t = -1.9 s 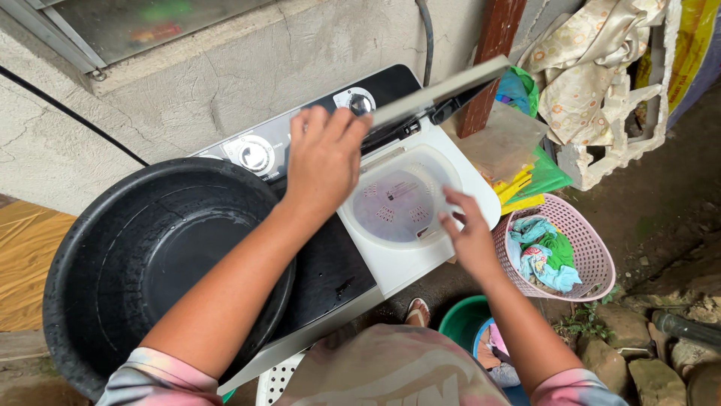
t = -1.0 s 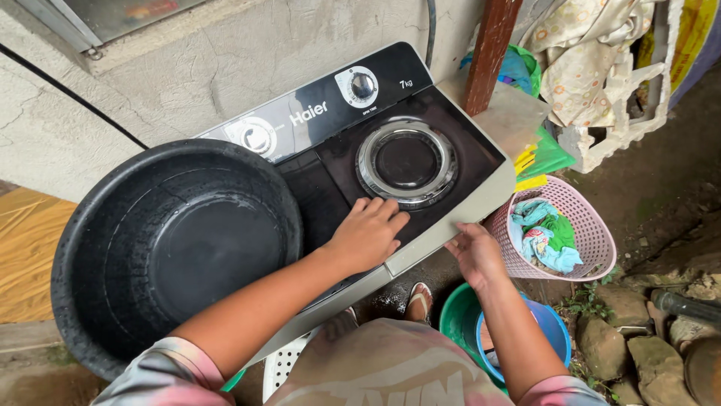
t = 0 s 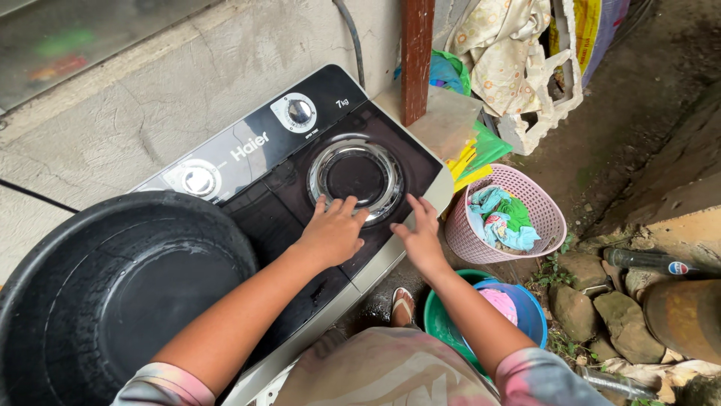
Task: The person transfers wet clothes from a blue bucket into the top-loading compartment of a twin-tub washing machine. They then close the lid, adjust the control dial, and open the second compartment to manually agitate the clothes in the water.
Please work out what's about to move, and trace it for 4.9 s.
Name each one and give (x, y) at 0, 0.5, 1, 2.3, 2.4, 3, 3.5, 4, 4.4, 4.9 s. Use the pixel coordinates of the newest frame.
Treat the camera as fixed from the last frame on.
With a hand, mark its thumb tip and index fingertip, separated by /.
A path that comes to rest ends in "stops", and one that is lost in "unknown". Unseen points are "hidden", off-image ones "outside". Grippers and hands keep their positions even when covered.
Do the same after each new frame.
spin timer dial: (299, 112) (299, 112) (299, 112) (354, 91) (351, 92) (350, 94) (345, 88) (345, 88) (345, 88) hidden
large black plastic basin: (130, 310) (130, 310) (130, 310) (130, 310) (130, 310) (130, 310) (130, 310) (205, 274) (219, 269) (281, 217)
left hand: (359, 245)/(363, 211) (346, 196)/(339, 159) (346, 162)/(321, 130) (340, 152)/(314, 132) (341, 153)/(316, 131) (344, 152)/(319, 131) (334, 168)/(291, 141) (183, 351)/(106, 360) (158, 373)/(85, 379) (171, 274)/(118, 255)
right hand: (394, 227)/(408, 197) (367, 184)/(375, 145) (357, 143)/(361, 104) (341, 99)/(366, 89) (339, 90)/(364, 100) (361, 78)/(342, 106) (321, 154)/(315, 169) (266, 223)/(259, 216) (297, 230)/(289, 217) (386, 216)/(381, 198)

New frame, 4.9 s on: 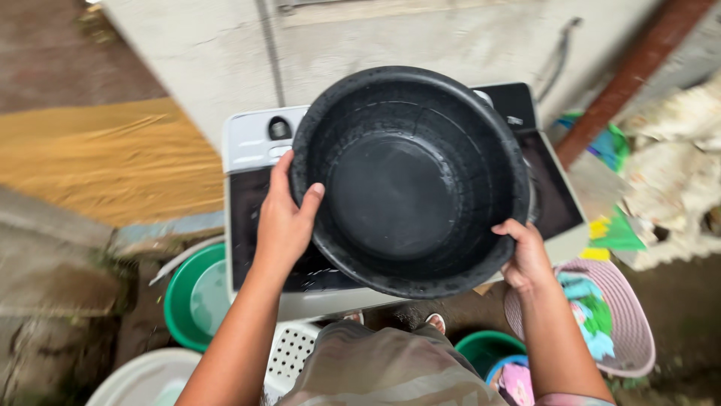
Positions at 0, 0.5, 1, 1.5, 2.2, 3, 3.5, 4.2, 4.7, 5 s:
large black plastic basin: (410, 183) (534, 178) (533, 173) (537, 159) stops
large dark wash tub lid: (299, 254) (299, 254) (299, 254) (299, 254) (299, 254) (343, 209) (333, 144) (319, 100) (327, 111) (327, 111)
left hand: (318, 184)/(285, 148) (424, 182)/(396, 144) (440, 187)/(411, 151) (409, 196)/(378, 165) (325, 256)/(296, 235) (186, 235)/(198, 222) (192, 228)/(192, 214) (232, 227)/(227, 219) (265, 236)/(256, 226) (291, 267)/(273, 258)
right hand: (498, 228)/(497, 210) (598, 251)/(594, 238) (590, 239)/(594, 224) (546, 219)/(575, 184) (400, 313)/(375, 272) (396, 234)/(394, 210) (371, 146)/(372, 121) (357, 98)/(356, 25) (344, 202)/(325, 159) (367, 256)/(352, 222)

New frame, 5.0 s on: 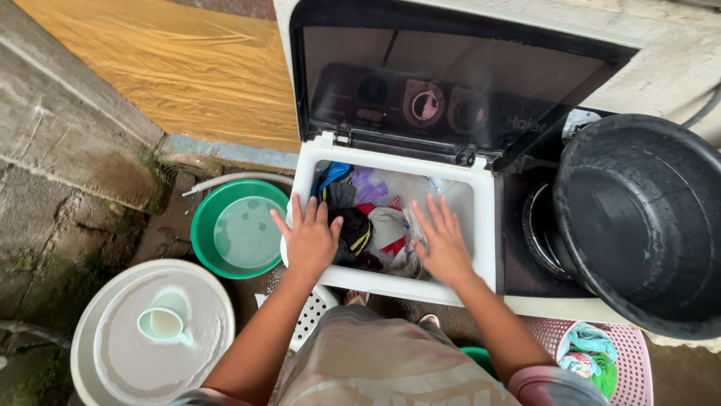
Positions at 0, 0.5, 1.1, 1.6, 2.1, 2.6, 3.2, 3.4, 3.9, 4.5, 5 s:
light grey garment: (386, 226) (386, 226) (386, 226) (386, 226) (386, 226) (386, 226) (386, 226) (386, 226) (386, 226) (389, 223) (407, 232)
white patterned garment: (412, 246) (412, 246) (412, 246) (412, 246) (412, 246) (412, 246) (412, 246) (412, 246) (422, 233) hidden hidden
left hand: (339, 220)/(323, 205) (329, 236)/(319, 225) (323, 237)/(322, 235) (326, 236)/(325, 236) (327, 237)/(325, 238) (327, 236)/(326, 237) (329, 237)/(327, 238) (330, 238)/(326, 239) (331, 243)/(325, 239) stops
right hand: (411, 240)/(413, 202) (407, 261)/(404, 224) (404, 262)/(395, 224) (405, 258)/(394, 223) (405, 257)/(394, 223) (404, 258)/(392, 223) (402, 260)/(389, 227) (399, 262)/(387, 229) (415, 225)/(425, 204) (396, 236)/(404, 225) (404, 268)/(405, 250)

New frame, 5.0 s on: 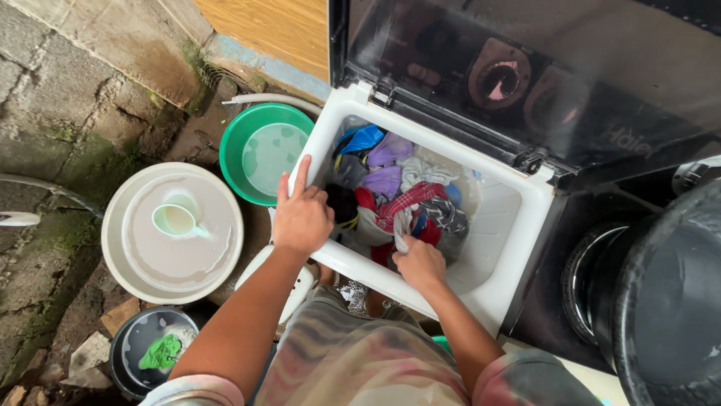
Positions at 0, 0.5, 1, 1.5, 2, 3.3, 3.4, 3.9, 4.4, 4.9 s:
light grey garment: (402, 229) (386, 239) (376, 218) (376, 218) (377, 222) (552, 256) (577, 233) (542, 154) (415, 185) hidden
white patterned garment: hidden hidden hidden (424, 250) (424, 250) (424, 250) (424, 250) (424, 250) (401, 193) (408, 186)
left hand: (326, 208)/(322, 201) (327, 210)/(324, 202) (328, 210)/(323, 202) (325, 211)/(320, 203) (324, 213)/(320, 205) (415, 231)/(422, 204) (415, 216)/(431, 194) (402, 214)/(407, 203) (384, 207)/(391, 197) (390, 191)/(391, 178)
right hand: (397, 254)/(405, 235) (381, 215)/(386, 198) (396, 224)/(375, 194) (458, 189)/(459, 176) (397, 228)/(383, 195) (521, 224)/(520, 189) (531, 232)/(532, 201) (501, 229)/(513, 207) (403, 240)/(430, 217) (390, 226)/(411, 214)

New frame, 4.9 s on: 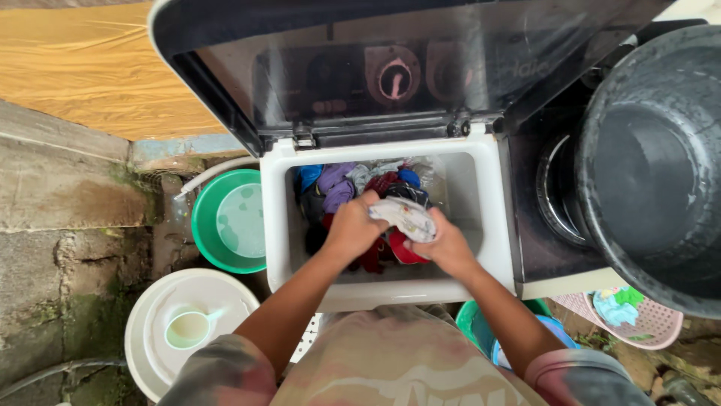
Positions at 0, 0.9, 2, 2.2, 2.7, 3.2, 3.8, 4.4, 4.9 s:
white patterned garment: (403, 218) (456, 212) (437, 186) stops
red garment: (377, 254) (377, 254) (377, 254) (377, 254) (377, 254) (377, 254) (370, 228) (376, 229) (383, 244)
left hand: (389, 222)/(383, 210) (407, 219)/(402, 209) (366, 240)/(356, 206) (357, 224)/(360, 210) (395, 213)/(369, 197) (411, 187)/(402, 183) (353, 217)/(343, 215) (350, 227)/(356, 215) (371, 243)/(372, 233)
right hand: (406, 245)/(416, 224) (471, 228)/(484, 201) (462, 234)/(460, 218) (464, 237)/(458, 224) (460, 233)/(456, 221) (455, 232)/(452, 224) (454, 230)/(452, 224) (450, 240)/(449, 225) (395, 263)/(393, 242)

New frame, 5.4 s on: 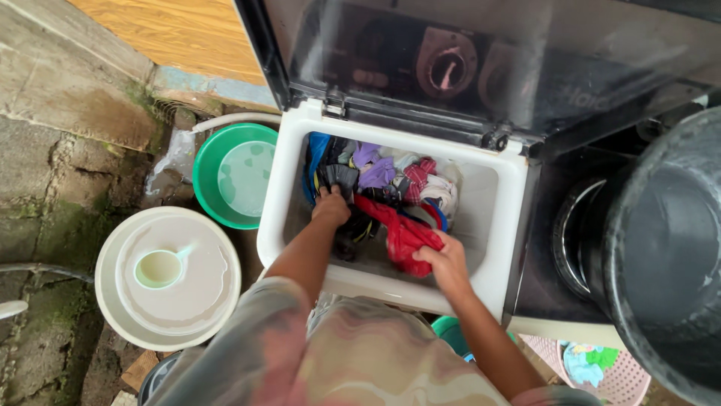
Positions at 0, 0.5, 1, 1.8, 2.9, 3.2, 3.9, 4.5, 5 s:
red garment: (408, 239) (433, 250) (443, 193) (433, 188) (420, 193) (430, 194) (429, 213) stops
black garment with yellow stripes: (356, 229) (356, 229) (395, 217) (384, 227) (382, 234) (354, 219) (337, 167) (340, 168) (371, 213)
purple garment: (373, 166) (373, 166) (373, 166) (373, 166) (373, 166) (361, 199) (373, 236) (364, 217) (362, 215)
left hand: (349, 209)/(331, 186) (365, 195)/(310, 199) (383, 203)/(376, 209) (343, 207)/(326, 207) (358, 218)/(361, 196) (362, 230)/(367, 225) (341, 170)/(344, 158) (335, 168)/(334, 153) (379, 201)/(376, 180)
right hand: (418, 254)/(414, 239) (445, 269)/(444, 256) (449, 207)/(460, 195) (401, 219)/(406, 212) (421, 234)/(426, 208) (381, 236)/(384, 185) (403, 272)/(398, 265) (363, 213)/(381, 188) (378, 229)/(385, 218)

